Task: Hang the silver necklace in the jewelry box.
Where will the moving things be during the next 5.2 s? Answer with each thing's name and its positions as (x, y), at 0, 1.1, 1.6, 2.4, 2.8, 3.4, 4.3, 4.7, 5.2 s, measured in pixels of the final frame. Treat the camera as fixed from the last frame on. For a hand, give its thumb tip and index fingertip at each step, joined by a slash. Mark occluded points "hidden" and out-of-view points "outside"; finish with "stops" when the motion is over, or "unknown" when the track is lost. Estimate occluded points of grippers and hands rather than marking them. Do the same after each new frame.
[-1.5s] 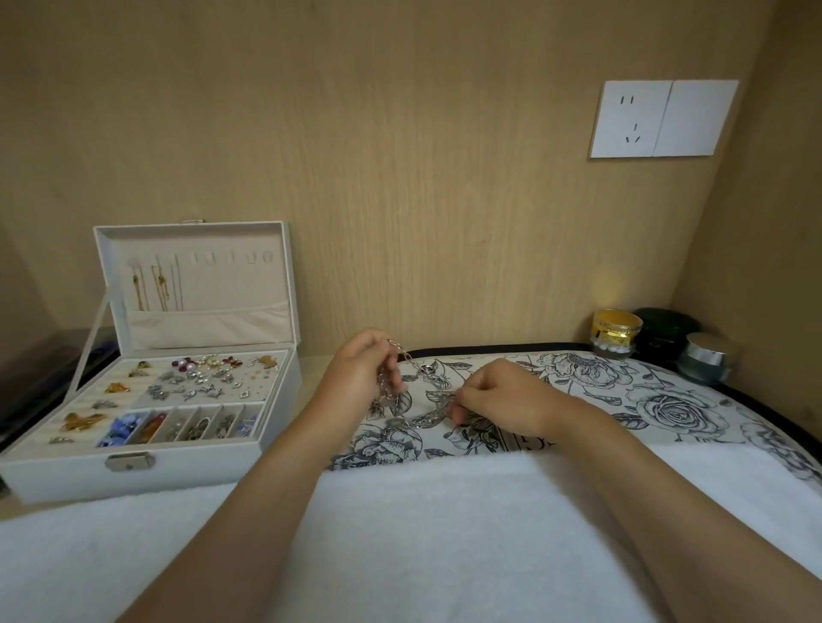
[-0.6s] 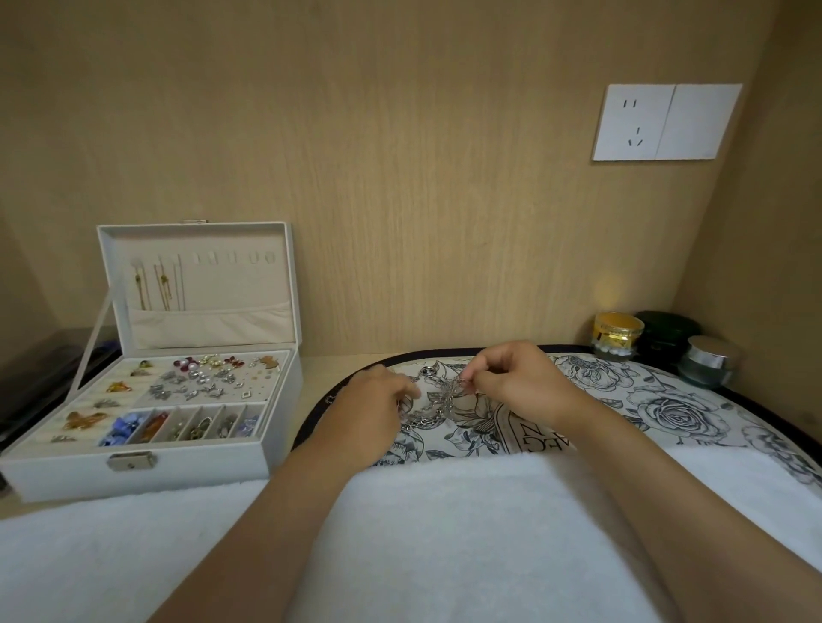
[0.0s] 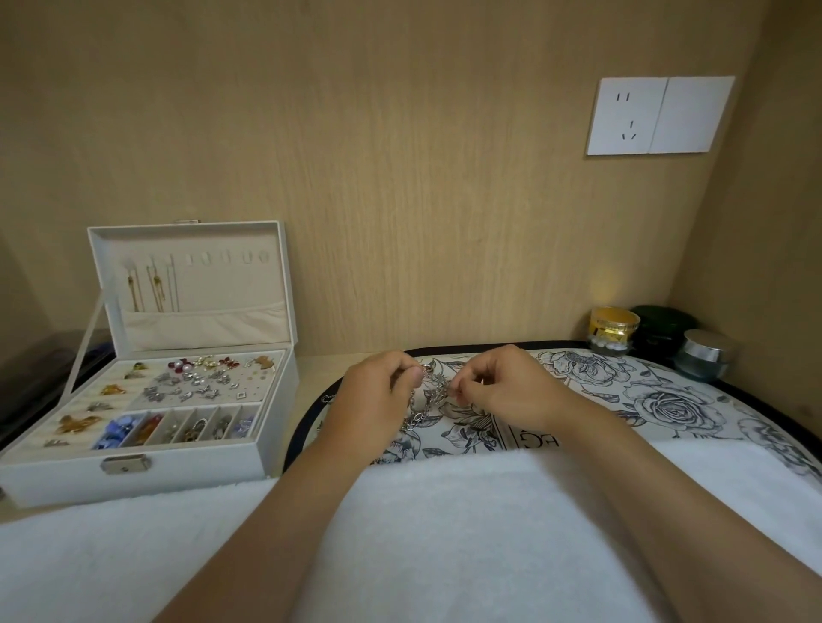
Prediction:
silver link necklace with heart pendant: (434, 396) (441, 395) (436, 397) (442, 400) (441, 392) (441, 416) (417, 417) (421, 407) (438, 395)
left hand: (416, 367)/(423, 376) (422, 374)/(415, 384) (407, 343)/(412, 359) (397, 393)/(374, 419) (439, 387)/(442, 372) (397, 371)/(404, 382) (423, 430)/(418, 411) (410, 388)/(417, 380) (413, 391)/(426, 395)
right hand: (463, 387)/(452, 400) (450, 376)/(443, 371) (447, 371)/(459, 406) (461, 378)/(456, 378) (454, 380)/(439, 380) (452, 403)/(441, 394) (426, 425)/(431, 427) (426, 427)/(431, 428) (453, 373)/(459, 377)

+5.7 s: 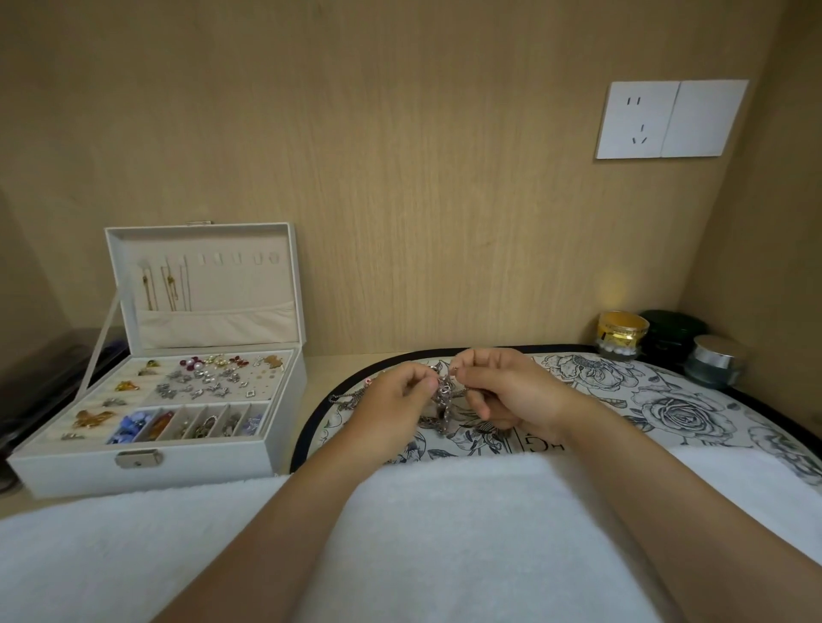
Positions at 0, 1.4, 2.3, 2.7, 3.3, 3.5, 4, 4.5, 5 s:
silver link necklace with heart pendant: (443, 392) (434, 395) (402, 398) (442, 418) (444, 394) (440, 390) (443, 403) (410, 370) (401, 364)
left hand: (434, 376)/(445, 387) (417, 388)/(422, 397) (366, 349)/(367, 352) (423, 401)/(390, 426) (433, 375)/(437, 392) (430, 369)/(435, 383) (438, 385)/(447, 395) (386, 343)/(395, 362) (385, 336)/(383, 363)
right hand: (454, 371)/(452, 375) (445, 368)/(448, 394) (466, 392)/(466, 397) (461, 392)/(467, 401) (453, 383)/(455, 380) (447, 405)/(452, 397) (435, 422)/(429, 410) (436, 434)/(444, 416) (467, 398)/(474, 391)

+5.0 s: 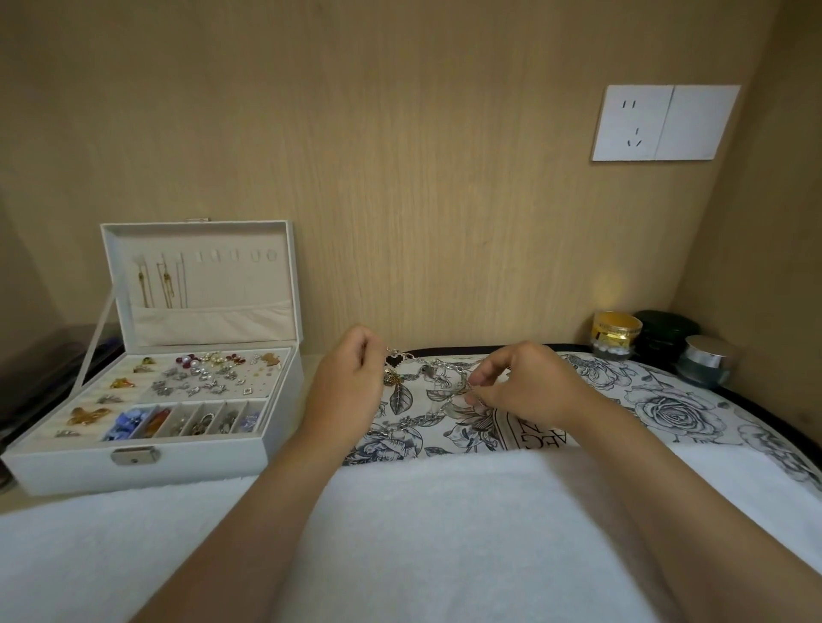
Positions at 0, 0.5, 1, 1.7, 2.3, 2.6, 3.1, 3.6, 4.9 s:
silver link necklace with heart pendant: (398, 362) (455, 386) (400, 428) (364, 381) (411, 413) (413, 407) (429, 348) (445, 408) (368, 382)
left hand: (383, 334)/(381, 361) (453, 398)/(455, 384) (415, 366)/(415, 383) (346, 325)/(359, 353) (426, 370)/(416, 402) (435, 371)/(425, 392) (383, 323)/(376, 362) (409, 379)/(425, 367) (342, 322)/(345, 346)
right hand: (463, 396)/(471, 389) (456, 399)/(454, 382) (451, 381)/(459, 410) (479, 428)/(472, 404) (486, 393)/(507, 409) (423, 411)/(410, 385) (488, 334)/(519, 364) (467, 352)/(468, 372) (476, 317)/(467, 333)

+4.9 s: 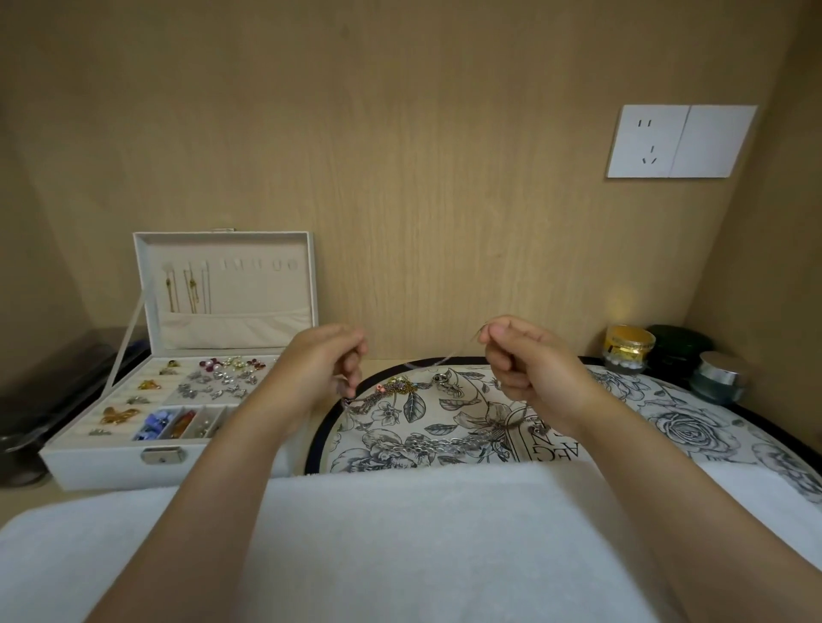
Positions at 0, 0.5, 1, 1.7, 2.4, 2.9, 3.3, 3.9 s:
silver link necklace with heart pendant: (385, 390) (355, 389) (339, 399) (343, 373) (373, 351) (335, 347) (317, 366) (328, 364)
left hand: (361, 332)/(364, 356) (331, 298)/(334, 299) (285, 282)/(292, 285) (389, 288)/(386, 315) (303, 252)/(313, 266) (263, 261)/(259, 269) (277, 259)/(275, 275) (289, 290)/(294, 288)
right hand: (491, 330)/(483, 345) (438, 319)/(438, 344) (444, 329)/(434, 346) (384, 284)/(407, 309) (315, 260)/(310, 275) (298, 259)/(300, 272) (296, 244)/(303, 256) (303, 303)/(300, 323)

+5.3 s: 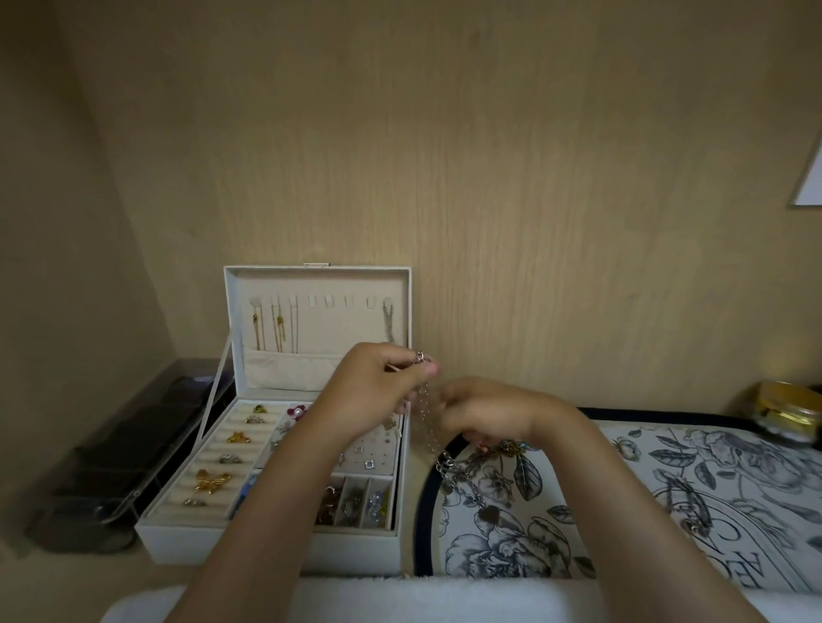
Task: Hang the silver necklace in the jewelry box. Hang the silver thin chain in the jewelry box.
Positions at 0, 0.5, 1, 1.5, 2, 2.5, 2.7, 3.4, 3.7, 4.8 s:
silver link necklace with heart pendant: (434, 430) (440, 384) (424, 356) (407, 348) (380, 328) (385, 330) stops
left hand: (434, 365)/(440, 364) (432, 384)/(451, 389) (423, 364)/(431, 364) (393, 342)/(404, 355) (364, 361)/(370, 335) (364, 362)/(367, 347) (363, 359)/(369, 348) (371, 359)/(371, 342) (449, 374)/(451, 344) (624, 481)/(632, 490)
right hand: (428, 424)/(422, 424) (436, 361)/(439, 384) (429, 364)/(432, 361) (405, 355)/(401, 344) (376, 320)/(371, 302) (389, 348)/(377, 352) (381, 372)/(365, 357) (378, 387)/(365, 353) (503, 398)/(499, 388) (639, 477)/(639, 485)

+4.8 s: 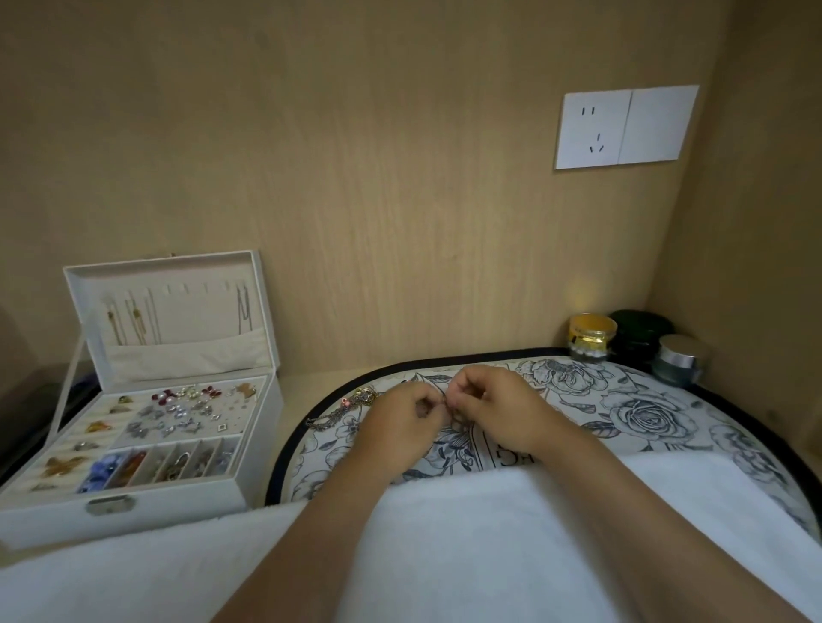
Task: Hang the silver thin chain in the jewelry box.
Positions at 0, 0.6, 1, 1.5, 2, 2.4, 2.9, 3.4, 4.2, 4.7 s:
thin silver chain: (448, 414) (431, 381) (370, 354) (223, 337) (225, 322) (220, 307) (214, 309) (233, 315) (219, 319) (208, 314)
left hand: (445, 405)/(447, 411) (429, 368)/(428, 388) (355, 335)/(351, 357) (205, 290)/(203, 300) (209, 276)/(206, 305) (209, 309)/(214, 316) (197, 319)/(214, 305) (237, 342)/(244, 350) (200, 331)/(208, 315) (202, 338)/(208, 335)
right hand: (454, 400)/(451, 406) (441, 364)/(431, 384) (386, 337)/(382, 357) (222, 276)/(220, 281) (226, 271)/(236, 280) (232, 300)/(235, 307) (210, 332)/(209, 349) (228, 303)/(240, 318) (219, 330)/(224, 348) (199, 291)/(199, 306)

